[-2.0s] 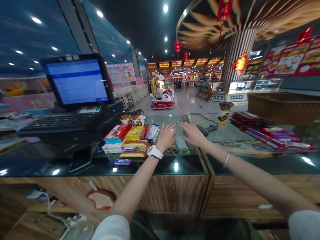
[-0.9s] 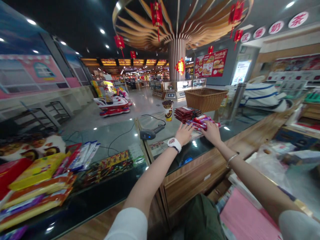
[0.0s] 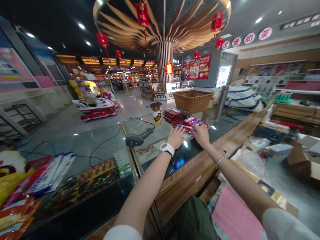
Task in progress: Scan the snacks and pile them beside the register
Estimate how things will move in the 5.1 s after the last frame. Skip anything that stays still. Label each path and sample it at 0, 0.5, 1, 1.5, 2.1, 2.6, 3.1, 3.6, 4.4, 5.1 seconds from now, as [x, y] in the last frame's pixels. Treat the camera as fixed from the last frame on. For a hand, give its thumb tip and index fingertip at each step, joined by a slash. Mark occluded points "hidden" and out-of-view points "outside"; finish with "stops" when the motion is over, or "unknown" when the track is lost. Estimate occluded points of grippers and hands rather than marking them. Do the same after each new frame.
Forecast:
red candy stick pack: [188, 129] [182, 128] [149, 135] [119, 141] [120, 144] [115, 144] [114, 144] [105, 143] [97, 145] [98, 144]
dark handheld barcode scanner: [137, 139] [137, 139] [137, 139] [137, 139] [137, 139] [137, 139] [136, 145] [128, 138] [121, 143] [121, 143]
left hand: [183, 137]/[186, 129] [173, 136]/[176, 124] [141, 141]/[146, 135] [113, 146]/[115, 142] [113, 149]/[117, 144] [107, 150]/[111, 145] [108, 150]/[111, 146] [99, 151]/[102, 148] [91, 153]/[94, 151] [92, 153]/[95, 151]
right hand: [193, 129]/[191, 128] [185, 129]/[183, 127] [152, 136]/[150, 132] [121, 142]/[118, 139] [123, 144]/[119, 144] [145, 139]/[134, 130] [147, 143]/[139, 141] [138, 141]/[133, 134] [132, 145]/[132, 141] [132, 146]/[131, 141]

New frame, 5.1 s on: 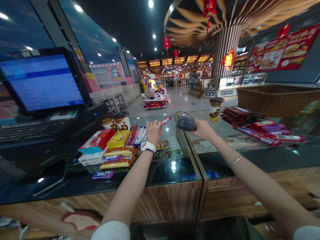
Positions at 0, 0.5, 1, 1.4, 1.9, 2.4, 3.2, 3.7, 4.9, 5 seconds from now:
red candy stick pack: [165, 121] [166, 121] [172, 123] [175, 124] [175, 125] [181, 128] [158, 127] [137, 131] [133, 134] [133, 135]
dark handheld barcode scanner: [187, 123] [188, 123] [191, 128] [192, 129] stops
left hand: [160, 127]/[162, 126] [161, 126]/[163, 126] [168, 127]/[170, 124] [170, 128]/[172, 125] [170, 128]/[173, 126] [176, 131]/[178, 129] [153, 133]/[159, 128] [136, 136]/[140, 132] [129, 142]/[133, 143] [131, 142]/[133, 143]
right hand: [190, 130]/[189, 126] [190, 130]/[188, 122] [198, 133]/[194, 129] [199, 134]/[193, 130] [200, 130]/[192, 126] [185, 130]/[182, 127] [164, 127]/[160, 125] [142, 131]/[137, 130] [138, 138]/[133, 136] [138, 139]/[133, 137]

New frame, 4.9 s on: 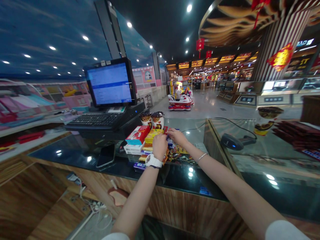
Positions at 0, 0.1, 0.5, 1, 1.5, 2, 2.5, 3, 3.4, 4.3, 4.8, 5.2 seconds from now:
red candy stick pack: hidden hidden hidden hidden hidden hidden hidden outside outside outside [298, 158] [246, 140]
left hand: [163, 139]/[166, 139] [164, 139]/[165, 140] [167, 139]/[166, 140] [171, 139]/[170, 130] [205, 150]/[205, 140] [259, 166]/[264, 155] outside outside outside [308, 162]/[309, 159] [290, 156]/[290, 155] [241, 142]/[245, 140]
right hand: [169, 136]/[165, 134] [169, 136]/[165, 134] [172, 138]/[164, 136] [179, 139]/[174, 130] [211, 149]/[206, 135] [272, 161]/[265, 143] outside outside outside outside/[318, 163] [312, 164]/[298, 158] [256, 145]/[247, 141]

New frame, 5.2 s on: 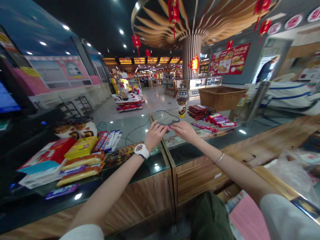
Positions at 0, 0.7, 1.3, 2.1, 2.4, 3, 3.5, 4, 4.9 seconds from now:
red candy stick pack: [169, 128] [143, 127] [146, 127] [149, 128] [148, 129] [148, 129] [147, 128] [144, 126] [138, 126]
dark handheld barcode scanner: [169, 125] [169, 125] [169, 125] [169, 125] [169, 125] [169, 125] [169, 125] [161, 129] [153, 126]
left hand: [165, 131]/[168, 128] [138, 130]/[140, 126] [140, 131]/[141, 127] [141, 133]/[145, 130] [142, 132]/[144, 130] [142, 133]/[145, 130] [141, 132]/[144, 129] [138, 132]/[142, 128] [134, 131]/[137, 131]
right hand: [175, 130]/[170, 129] [150, 128]/[143, 125] [152, 128]/[149, 126] [151, 130]/[149, 127] [152, 131]/[147, 126] [152, 128]/[149, 125] [174, 129]/[164, 121] [170, 131]/[164, 127] [161, 131]/[160, 126]

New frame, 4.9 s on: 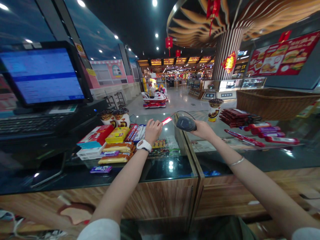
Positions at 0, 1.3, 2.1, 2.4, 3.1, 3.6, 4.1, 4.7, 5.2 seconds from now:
red candy stick pack: [165, 121] [167, 121] [168, 122] [171, 123] [180, 128] [165, 133] [142, 128] [134, 132] [134, 132]
dark handheld barcode scanner: [186, 124] [193, 129] [195, 129] stops
left hand: [161, 126]/[163, 126] [163, 126]/[164, 125] [164, 127]/[165, 125] [167, 127]/[169, 125] [174, 132]/[176, 130] [156, 139]/[160, 134] [141, 134]/[144, 129] [137, 140]/[139, 134] [138, 140]/[139, 137]
right hand: [188, 130]/[188, 125] [200, 130]/[192, 126] [201, 131]/[193, 127] [200, 124]/[193, 120] [183, 130]/[181, 128] [172, 131]/[169, 130] [148, 129]/[144, 127] [141, 131]/[137, 131] [140, 133]/[136, 133]

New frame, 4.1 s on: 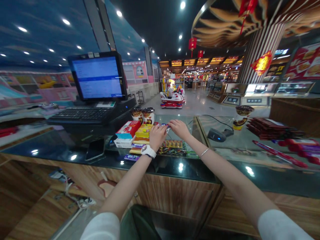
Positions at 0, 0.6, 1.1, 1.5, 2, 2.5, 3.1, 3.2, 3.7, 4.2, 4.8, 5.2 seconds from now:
red candy stick pack: [165, 125] [156, 128] stops
red candy stick pack: [280, 154] [280, 154] [280, 154] [280, 154] [280, 154] [280, 154] [280, 154] [280, 154] [275, 147] [267, 144] [268, 149] [270, 147]
left hand: [165, 131]/[168, 127] [160, 136]/[162, 131] [161, 136]/[162, 133] [162, 135]/[162, 133] [164, 136]/[165, 129] [191, 142]/[192, 133] [243, 154]/[246, 144] [253, 156]/[255, 146] [274, 153]/[278, 146] [265, 149]/[267, 142] [266, 149]/[272, 146] [266, 144]/[269, 144]
right hand: [171, 127]/[167, 125] [164, 128]/[159, 127] [162, 130]/[158, 129] [164, 131]/[159, 128] [171, 135]/[164, 129] [200, 140]/[194, 131] [253, 151]/[248, 139] [260, 151]/[256, 140] [286, 154]/[283, 143] [286, 155]/[282, 149] [292, 157]/[281, 150] [290, 154]/[280, 149]

